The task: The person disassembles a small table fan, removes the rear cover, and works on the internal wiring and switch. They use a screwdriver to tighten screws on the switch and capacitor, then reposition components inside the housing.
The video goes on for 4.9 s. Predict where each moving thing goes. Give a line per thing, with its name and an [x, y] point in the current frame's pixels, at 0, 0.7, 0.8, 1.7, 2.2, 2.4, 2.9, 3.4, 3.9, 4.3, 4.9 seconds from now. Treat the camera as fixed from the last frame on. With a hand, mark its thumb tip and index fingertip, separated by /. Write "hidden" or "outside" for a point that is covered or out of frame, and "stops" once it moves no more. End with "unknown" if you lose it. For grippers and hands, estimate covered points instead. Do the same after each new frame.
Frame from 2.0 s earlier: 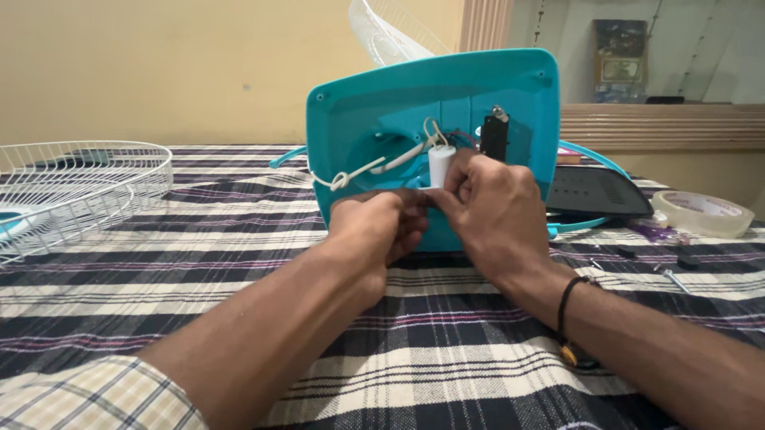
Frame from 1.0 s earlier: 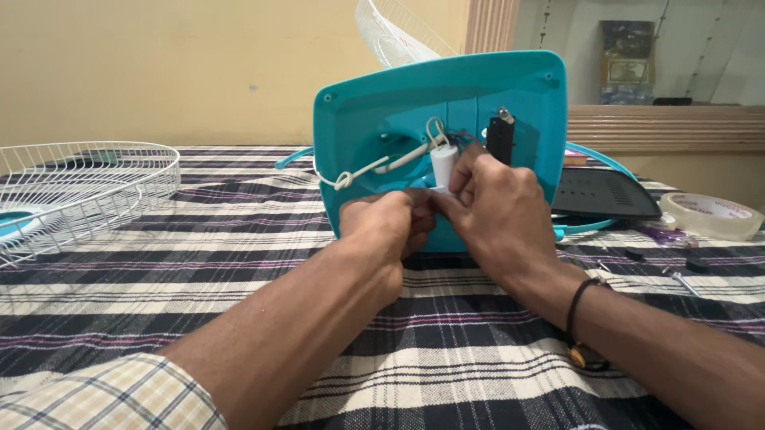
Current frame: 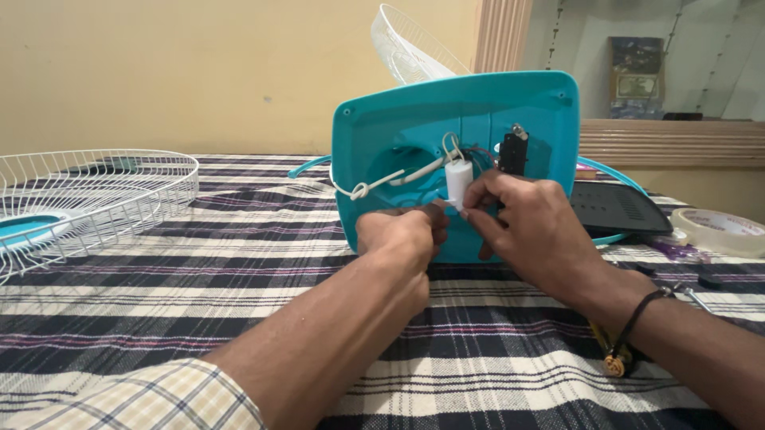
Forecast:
yellow screwdriver: [600, 334] [600, 334] [600, 334] [600, 334] [600, 334] [600, 334] [600, 334] [600, 334] [587, 255] [628, 245] [577, 231]
left hand: [442, 202]/[441, 219] [457, 215]/[419, 218] [452, 220]/[425, 223] [444, 203]/[445, 218] [445, 207]/[431, 207] [453, 212]/[432, 220] [463, 226]/[444, 222] [647, 300]/[573, 267] [610, 231]/[579, 225] [626, 200]/[614, 207] [561, 211]/[554, 220]
right hand: [467, 214]/[471, 203] [470, 219]/[474, 209] [471, 217]/[474, 209] [471, 216]/[473, 210] [472, 215]/[471, 205] [469, 218]/[472, 205] [555, 178]/[546, 183] [629, 222]/[624, 233] [619, 221]/[612, 233] [641, 189]/[599, 217] [565, 228]/[555, 195]

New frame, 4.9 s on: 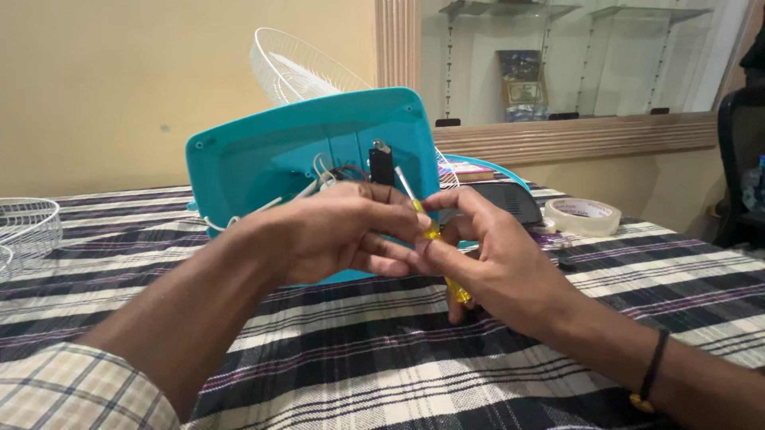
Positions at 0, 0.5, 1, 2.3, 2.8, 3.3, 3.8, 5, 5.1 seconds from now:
yellow screwdriver: [435, 236] [447, 219] [434, 189] [418, 189] [416, 186] [392, 162] [404, 170] [426, 170] [426, 167]
left hand: [418, 220]/[421, 227] [362, 160]/[365, 166] [323, 104]/[294, 67] [376, 167]/[342, 96] [376, 168]/[344, 100] [374, 164]/[343, 96] [378, 164]/[345, 100] [376, 162]/[330, 111] [375, 162]/[332, 110]
right hand: [417, 236]/[414, 205] [437, 224]/[427, 194] [427, 196]/[418, 160] [408, 187]/[396, 155] [413, 184]/[403, 160] [403, 167]/[394, 150] [415, 156]/[399, 162] [410, 173]/[403, 155] [409, 172]/[405, 152]

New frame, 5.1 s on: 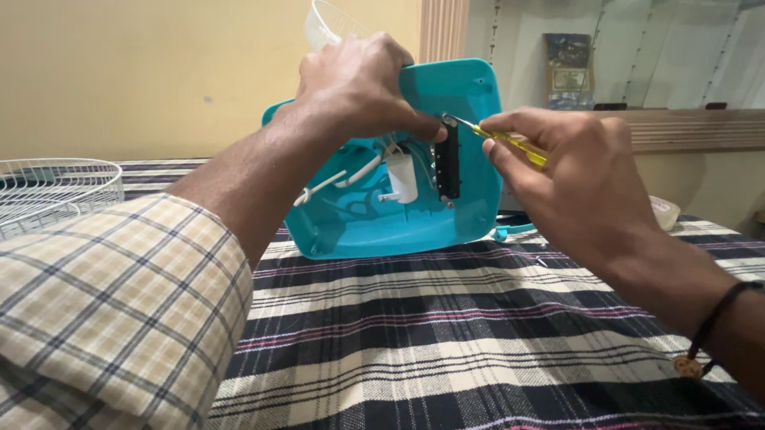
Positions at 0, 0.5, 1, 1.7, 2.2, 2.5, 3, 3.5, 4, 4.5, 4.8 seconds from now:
yellow screwdriver: [507, 141] [504, 139] [471, 130] [541, 118] [511, 144] [507, 144] [478, 134] [488, 147] [512, 139] stops
right hand: [486, 146]/[480, 127] [491, 141]/[485, 127] [483, 129]/[474, 133] [551, 125]/[543, 120] [498, 153]/[484, 128] [489, 150]/[477, 127] [491, 137]/[482, 132] [519, 145]/[525, 148] [499, 145]/[485, 121] [491, 153]/[476, 129] [494, 145]/[481, 126]

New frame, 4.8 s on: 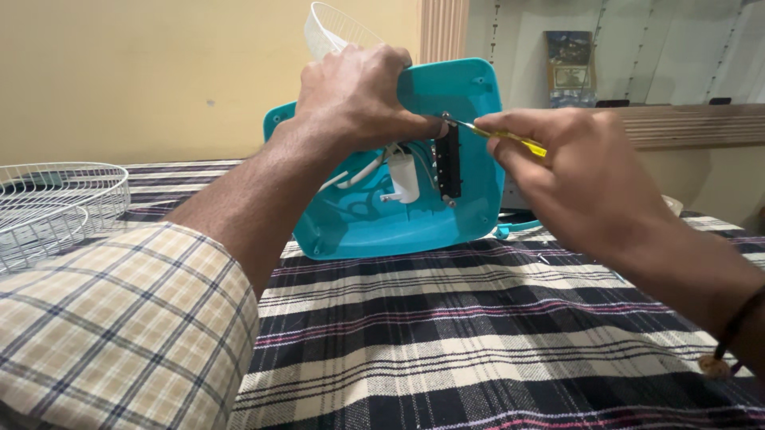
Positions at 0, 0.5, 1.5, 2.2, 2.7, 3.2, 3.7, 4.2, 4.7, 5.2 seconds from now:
yellow screwdriver: [509, 139] [475, 131] [522, 133] [508, 136] [480, 131] [492, 142] [519, 130] [513, 135] [510, 142] [503, 137]
right hand: [494, 143]/[481, 124] [496, 133]/[487, 132] [503, 138]/[499, 121] [490, 143]/[486, 122] [492, 134]/[488, 141] [527, 132]/[518, 142] [503, 136]/[491, 112] [498, 143]/[485, 122] [500, 146]/[489, 124] [488, 134]/[481, 124]

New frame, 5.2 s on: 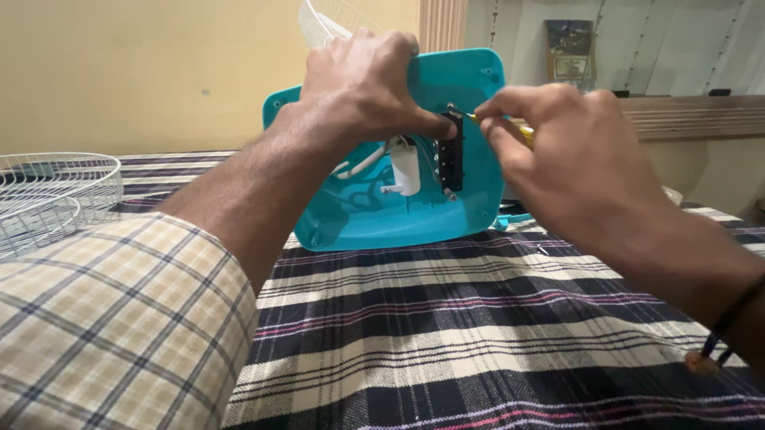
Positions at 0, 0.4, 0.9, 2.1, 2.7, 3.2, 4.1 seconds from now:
yellow screwdriver: [508, 127] [490, 137] [529, 121] [482, 121] [497, 133] [521, 121] [519, 121]
left hand: [449, 136]/[403, 64] [449, 139]/[401, 75] [453, 134]/[407, 65] [451, 131]/[401, 71] [448, 134]/[403, 64] [411, 130]/[383, 64] [366, 93]/[370, 58]
right hand: [493, 123]/[485, 114] [499, 118]/[508, 138] [551, 106]/[532, 129] [497, 117]/[493, 132] [527, 122]/[501, 131] [515, 136]/[515, 107] [510, 125]/[507, 106]

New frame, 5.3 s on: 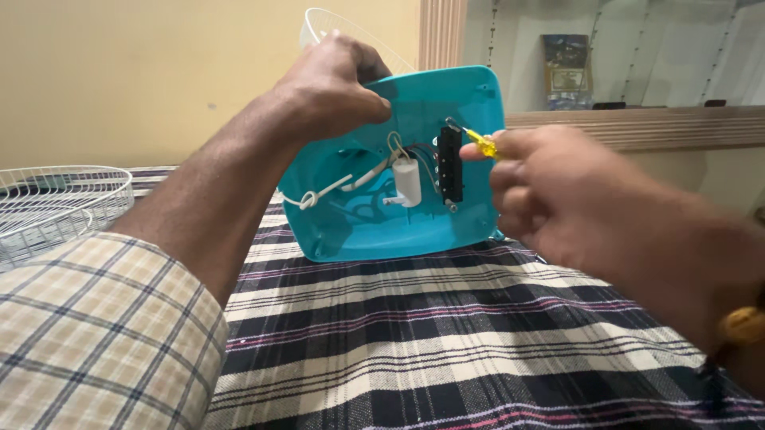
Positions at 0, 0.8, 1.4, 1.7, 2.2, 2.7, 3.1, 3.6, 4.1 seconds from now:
yellow screwdriver: [484, 145] [523, 129] [516, 136] [516, 135] [491, 135] [494, 145] [525, 129] [519, 137] [512, 136]
left hand: [376, 115]/[378, 77] [383, 125]/[368, 71] [385, 126]/[367, 70] [386, 124]/[368, 69] [390, 123]/[371, 68] [395, 122]/[370, 65] [388, 122]/[368, 67] stops
right hand: [495, 134]/[473, 159] [518, 130]/[513, 115] [508, 141]/[503, 123] [500, 137]/[495, 119] [499, 128]/[490, 133] [525, 134]/[525, 151] [522, 136]/[516, 118] [512, 145]/[505, 124] [504, 144]/[496, 127]

